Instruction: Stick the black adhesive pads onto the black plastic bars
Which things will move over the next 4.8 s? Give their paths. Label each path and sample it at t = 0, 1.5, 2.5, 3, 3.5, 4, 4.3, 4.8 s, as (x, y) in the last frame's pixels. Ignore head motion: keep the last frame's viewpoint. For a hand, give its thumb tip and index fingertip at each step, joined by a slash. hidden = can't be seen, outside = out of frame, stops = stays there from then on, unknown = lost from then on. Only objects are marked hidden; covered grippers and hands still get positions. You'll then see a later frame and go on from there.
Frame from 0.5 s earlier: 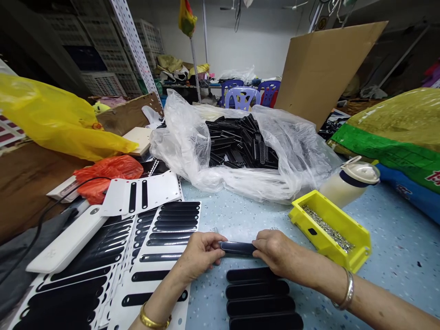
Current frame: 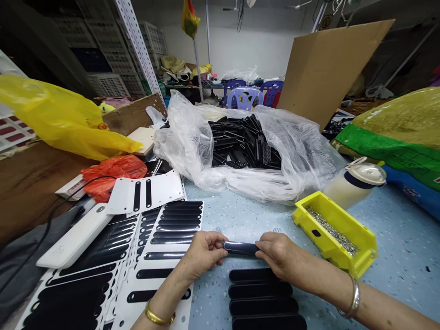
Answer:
left hand: (229, 253)/(231, 243) (227, 256)/(233, 248) (228, 255)/(233, 247) (230, 249)/(232, 246) (229, 254)/(236, 243) (229, 253)/(232, 250) (227, 238)/(228, 235) (234, 244)/(241, 237)

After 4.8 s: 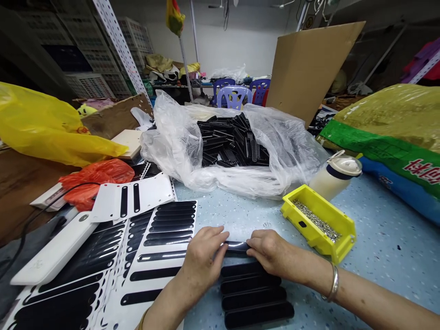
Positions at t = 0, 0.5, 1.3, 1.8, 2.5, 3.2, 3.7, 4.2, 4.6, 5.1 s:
black plastic bar: (236, 248) (243, 248) (249, 248) (241, 247) (247, 248) (248, 259) (248, 257) (249, 258) (247, 264) (241, 242)
black plastic bar: (246, 270) (246, 270) (246, 270) (246, 270) (246, 270) (246, 270) (249, 268) (250, 269) (247, 260) (241, 233)
black plastic bar: (250, 284) (250, 284) (250, 284) (250, 284) (250, 284) (250, 284) (252, 286) (254, 287) (249, 261) (242, 229)
black plastic bar: (254, 298) (254, 298) (254, 298) (254, 298) (254, 298) (254, 298) (253, 298) (255, 297) (247, 251) (240, 216)
black plastic bar: (259, 314) (259, 314) (259, 314) (259, 314) (259, 314) (259, 314) (257, 314) (258, 314) (247, 246) (240, 207)
left hand: (224, 242)/(231, 234) (235, 247)/(245, 251) (234, 245)/(246, 245) (234, 251)/(239, 243) (241, 241)/(240, 249) (227, 258)/(229, 261) outside/(229, 251) outside/(230, 251) (227, 264)/(214, 226) (219, 203)/(224, 225)
right hand: (250, 251)/(252, 258) (252, 251)/(247, 252) (266, 252)/(262, 240) (241, 243)/(255, 244) (258, 241)/(258, 248) (272, 251)/(272, 258) outside/(270, 258) outside/(270, 258) (272, 263)/(265, 241) (252, 201)/(259, 225)

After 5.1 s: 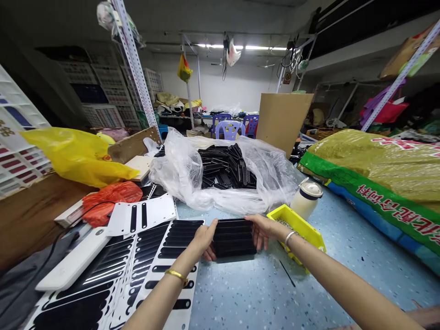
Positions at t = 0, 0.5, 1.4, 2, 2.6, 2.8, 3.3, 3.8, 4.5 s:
black plastic bar: (234, 253) (237, 265) (237, 265) (237, 265) (237, 265) (237, 265) (237, 265) (235, 257) (235, 256)
left hand: (216, 219)/(219, 240) (216, 228)/(215, 228) (218, 233)/(220, 230) (220, 227)/(221, 225) (218, 255)/(220, 240) (221, 246)/(219, 239) (220, 249)/(215, 249) (217, 257)/(218, 265) (222, 222)/(226, 222)
right hand: (243, 218)/(249, 238) (243, 219)/(246, 219) (239, 226)/(235, 228) (239, 229)/(241, 226) (250, 260)/(246, 242) (249, 246)/(247, 243) (259, 266)/(261, 260) (254, 258)/(262, 273) (246, 222)/(243, 232)

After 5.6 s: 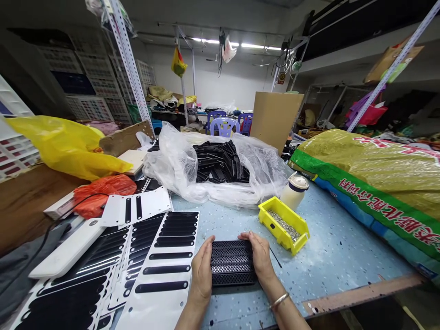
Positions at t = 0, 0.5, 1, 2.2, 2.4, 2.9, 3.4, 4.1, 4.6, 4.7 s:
black adhesive pad: (162, 287) (162, 287) (162, 287) (151, 307) (150, 309) (159, 310) (166, 306) (254, 286) (239, 299) (239, 300)
white backing sheet with black pads: (167, 263) (167, 263) (166, 290) (164, 303) (162, 305) (169, 297) (163, 314) (155, 290) stops
left hand: (209, 242)/(215, 236) (165, 260)/(165, 255) (143, 299)/(145, 292) (145, 308)/(138, 321) (143, 308)/(139, 320) (151, 316)/(147, 327) (148, 305)/(142, 322) (153, 280)/(151, 285) (216, 292)/(209, 309) (217, 292)/(209, 310)
right hand: (249, 230)/(240, 236) (247, 246)/(244, 250) (175, 328)/(174, 306) (159, 311)/(162, 308) (160, 308)/(162, 306) (150, 313)/(164, 307) (168, 298)/(170, 314) (270, 284)/(266, 277) (265, 295)/(256, 281) (264, 298)/(257, 283)

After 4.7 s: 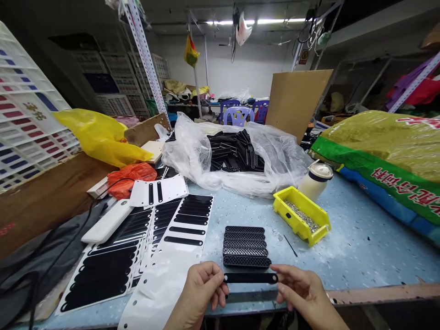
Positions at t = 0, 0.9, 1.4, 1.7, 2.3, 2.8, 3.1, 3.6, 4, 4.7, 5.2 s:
black plastic bar: (247, 262) (247, 262) (246, 265) (246, 277) (243, 277) (242, 278) (241, 277) stops
black adhesive pad: (251, 278) (246, 282) (248, 261) (247, 276) (243, 275) (242, 276) (241, 275) stops
left hand: (229, 269)/(223, 283) (227, 270)/(223, 279) (224, 269)/(227, 267) (222, 279)/(227, 273) (226, 276)/(228, 267) (227, 276)/(228, 266) (227, 276)/(229, 265) (228, 265)/(228, 266) (228, 265)/(228, 266) (231, 263)/(227, 267) (234, 266)/(227, 268)
right hand: (276, 279)/(269, 265) (263, 290)/(257, 294) (266, 265)/(260, 264) (263, 280)/(258, 280) (258, 279)/(252, 279) (256, 278)/(254, 284) (258, 280)/(258, 290) stops

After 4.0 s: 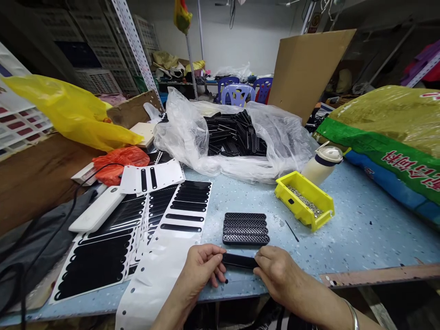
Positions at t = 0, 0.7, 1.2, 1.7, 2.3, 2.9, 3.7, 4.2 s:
left hand: (228, 253)/(227, 253) (230, 251)/(226, 254) (234, 254)/(227, 255) (229, 243)/(226, 250) (229, 252)/(227, 252) (235, 252)/(235, 255) (240, 252)/(232, 254) (238, 250)/(229, 257)
right hand: (259, 265)/(260, 278) (259, 266)/(258, 276) (260, 266)/(259, 276) (260, 266)/(260, 276) (259, 266)/(261, 278) (259, 266)/(261, 275) (259, 266)/(257, 270) (261, 267)/(256, 264)

